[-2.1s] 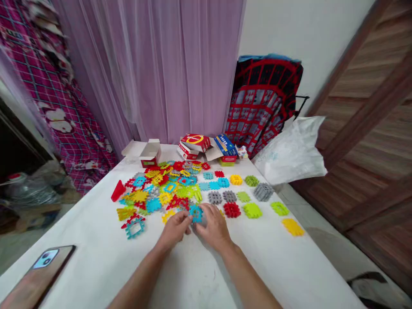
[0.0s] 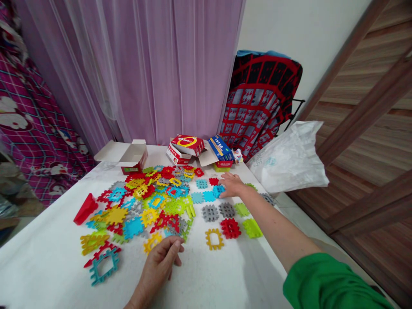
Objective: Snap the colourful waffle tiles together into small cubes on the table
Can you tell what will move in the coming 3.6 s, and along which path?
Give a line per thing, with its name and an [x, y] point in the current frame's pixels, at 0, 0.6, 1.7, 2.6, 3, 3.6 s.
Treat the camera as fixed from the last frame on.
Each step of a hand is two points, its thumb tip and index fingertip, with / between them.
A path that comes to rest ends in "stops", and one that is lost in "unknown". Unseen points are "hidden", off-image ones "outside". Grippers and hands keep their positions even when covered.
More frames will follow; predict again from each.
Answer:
pale blue solid waffle tile: [198, 197] [197, 198] [207, 195] [201, 197] [186, 200] [162, 206]
left hand: [182, 241]/[183, 243] [182, 242]/[183, 243] [183, 243]/[184, 244] [183, 243]/[184, 244] [162, 233]/[167, 237] [162, 231]/[167, 237]
right hand: [220, 198]/[218, 186] [205, 199]/[200, 193] [212, 202]/[209, 194] [204, 204]/[202, 194] [172, 208]/[174, 195] [159, 215]/[162, 202]

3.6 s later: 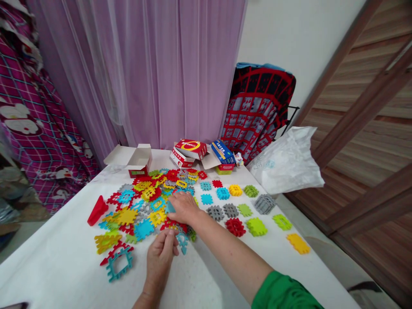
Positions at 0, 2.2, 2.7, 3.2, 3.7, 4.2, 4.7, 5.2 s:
pale blue solid waffle tile: [171, 207] [225, 181] [224, 181] [228, 182] stops
right hand: [168, 215]/[170, 203] [228, 182]/[222, 179] [228, 185]/[224, 182] [230, 178]/[225, 174] [234, 196]/[228, 193] [222, 255]/[213, 248] [217, 260]/[206, 254] [215, 259]/[203, 254]

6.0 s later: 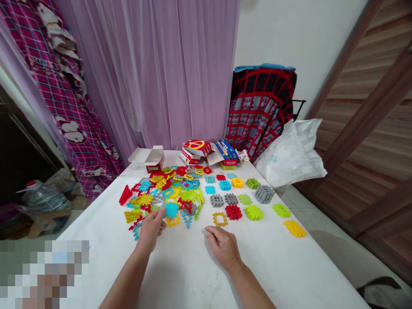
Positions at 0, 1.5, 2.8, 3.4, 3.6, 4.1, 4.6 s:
bright blue solid waffle tile: [171, 209] [211, 188] stops
left hand: [168, 208]/[167, 214] [179, 217]/[183, 220] stops
right hand: [213, 234]/[204, 231] [213, 194]/[211, 181] [214, 195]/[209, 187] stops

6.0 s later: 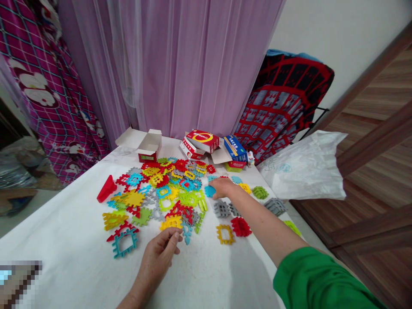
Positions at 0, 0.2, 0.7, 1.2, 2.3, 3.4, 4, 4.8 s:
blue open-frame waffle tile: [164, 192] [164, 192] [164, 192] [164, 192] [164, 192] [164, 192] [161, 192] [202, 227]
left hand: [180, 234]/[181, 235] [180, 234]/[181, 235] [181, 234]/[181, 233] [180, 234]/[181, 233] [181, 234]/[181, 234] [170, 217]/[172, 217] [163, 196]/[163, 195] [194, 229]/[190, 224]
right hand: [214, 199]/[209, 188] [215, 198]/[210, 186] [226, 193]/[223, 194] [223, 195]/[220, 195] [220, 196]/[220, 193] [206, 225]/[199, 223] [207, 232]/[199, 231] [214, 225]/[208, 219]

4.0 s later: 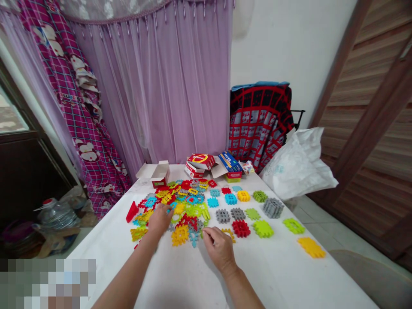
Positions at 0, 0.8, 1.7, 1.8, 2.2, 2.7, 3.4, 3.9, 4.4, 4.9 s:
blue open-frame waffle tile: [171, 208] [203, 228] [199, 237] [199, 239] [208, 236] [233, 195] stops
left hand: [173, 210]/[173, 210] [194, 228]/[194, 228] [192, 230]/[192, 238] [194, 231]/[192, 240] [195, 232]/[196, 243] [198, 236]/[201, 247] stops
right hand: [206, 232]/[201, 233] [211, 225]/[207, 223] [206, 237]/[205, 230] [203, 248]/[200, 225] [210, 244]/[204, 226] [233, 202]/[232, 189] [233, 204]/[231, 192] stops

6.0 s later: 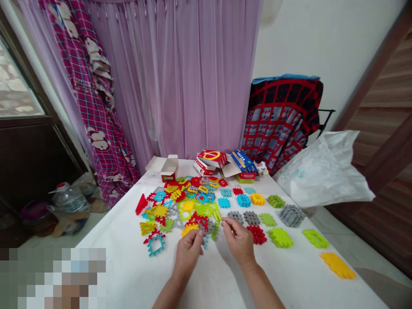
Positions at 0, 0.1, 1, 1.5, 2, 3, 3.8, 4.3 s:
blue window waffle tile: [160, 196] [160, 196] [174, 196] [214, 224] [215, 230] [244, 196] stops
left hand: [201, 230]/[205, 239] [193, 219]/[194, 228] [171, 196]/[171, 200] [212, 228]/[210, 229] [213, 231]/[210, 238] [215, 237]/[216, 243] stops
right hand: [225, 223]/[221, 221] [227, 222]/[223, 220] [233, 218]/[228, 216] [223, 220]/[220, 216] [219, 242]/[214, 220] [248, 205]/[244, 191] stops

